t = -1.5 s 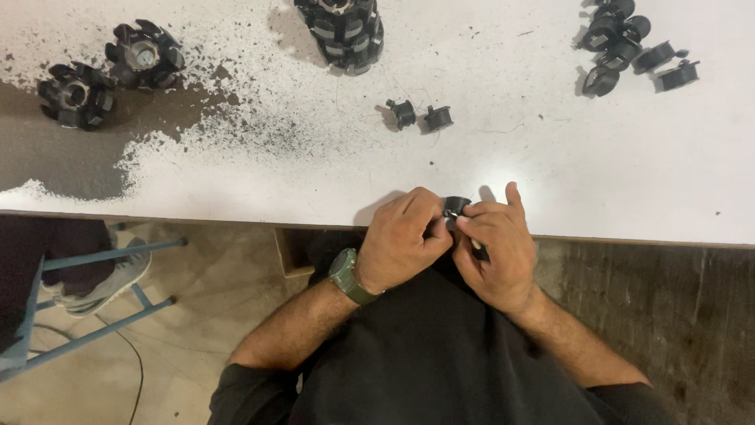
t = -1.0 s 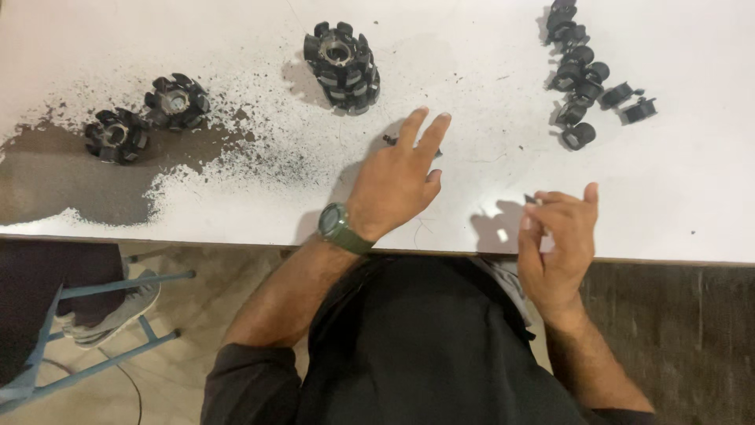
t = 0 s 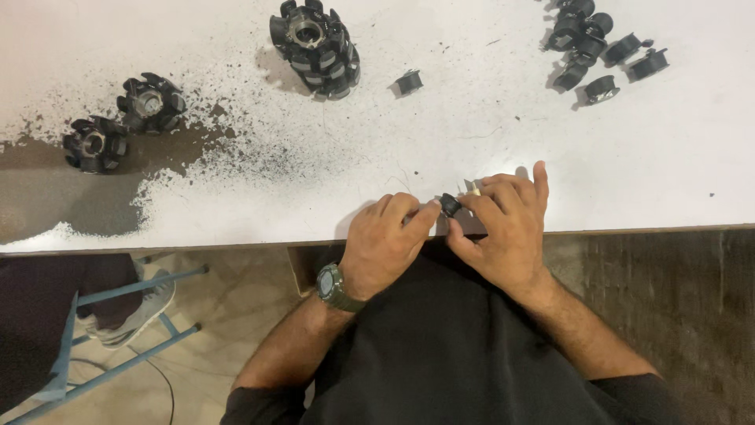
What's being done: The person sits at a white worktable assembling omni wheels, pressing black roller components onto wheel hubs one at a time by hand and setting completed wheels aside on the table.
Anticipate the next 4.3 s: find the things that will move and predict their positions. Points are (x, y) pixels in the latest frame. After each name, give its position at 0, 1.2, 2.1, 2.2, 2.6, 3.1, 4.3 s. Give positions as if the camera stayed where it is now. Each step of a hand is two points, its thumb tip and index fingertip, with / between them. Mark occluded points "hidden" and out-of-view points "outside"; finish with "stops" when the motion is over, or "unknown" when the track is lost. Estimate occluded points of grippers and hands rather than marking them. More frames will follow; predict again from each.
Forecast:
small blade with taped handle: (473, 189) (475, 193) (468, 237) (467, 238) (468, 239) (466, 246) (465, 187)
left hand: (427, 218)/(438, 200) (429, 234)/(425, 225) (436, 216)/(433, 212) (434, 217)/(431, 214) (440, 218)/(438, 215) (434, 218)/(433, 212) (425, 221)/(425, 212)
right hand: (453, 222)/(461, 200) (453, 224)/(463, 203) (455, 231)/(461, 221) (455, 232)/(459, 224) (452, 229)/(457, 224) (454, 233)/(455, 231) (449, 224)/(457, 198)

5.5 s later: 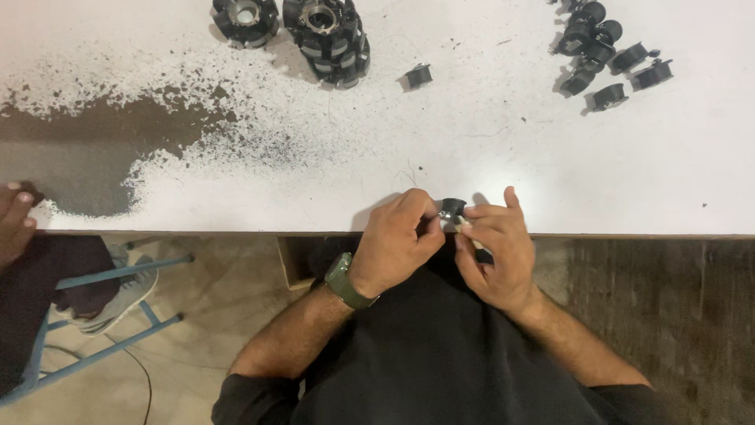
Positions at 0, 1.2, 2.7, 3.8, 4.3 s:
small blade with taped handle: (471, 236) (519, 184) (471, 186) (472, 241) (465, 242)
small black roller component: (452, 210) (598, 97) stops
small black roller component: (418, 77) (423, 74) (455, 205) (453, 204) (448, 204)
left hand: (435, 221)/(427, 217) (429, 95)/(411, 60) (426, 224)/(433, 213) (441, 220)/(442, 216) (434, 218)/(433, 211)
right hand: (461, 234)/(466, 228) (520, 192)/(525, 183) (452, 223)/(460, 196) (457, 229)/(463, 222) (455, 232)/(460, 231)

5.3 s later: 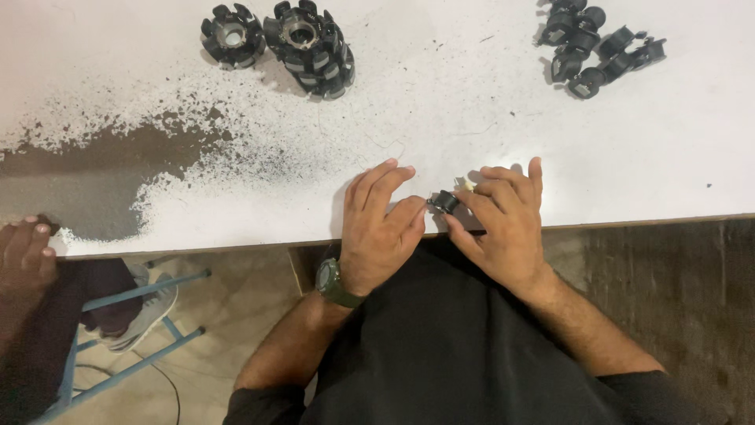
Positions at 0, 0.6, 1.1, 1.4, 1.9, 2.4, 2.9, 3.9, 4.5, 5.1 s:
small blade with taped handle: (466, 184) (461, 192) (469, 239) (469, 240) (502, 192) (533, 51) (378, 104) (411, 74) (420, 252) (525, 187)
small black roller component: (445, 202) (442, 210) (448, 211) (449, 212) (484, 173) hidden hidden hidden hidden hidden
black slotted wheel hub: (298, 33) (298, 33) (298, 33) (298, 33) (298, 33) (298, 33) (298, 33) (316, 34) (323, 70) (411, 180)
left hand: (423, 209)/(420, 202) (419, 216)/(418, 207) (435, 223)/(425, 220) (438, 225)/(427, 222) (454, 219)/(448, 215) (293, 229)/(288, 228) (265, 67)/(233, 42) (355, 42)/outside (362, 149)/(307, 20) (427, 217)/(410, 111)
right hand: (449, 221)/(457, 193) (446, 226)/(453, 202) (456, 232)/(462, 224) (456, 231)/(460, 226) (493, 196)/(498, 182) (538, 53)/(535, 30) (368, 100)/(371, 83) (410, 63)/(418, 70) (419, 259)/(422, 255) (521, 196)/(546, 179)

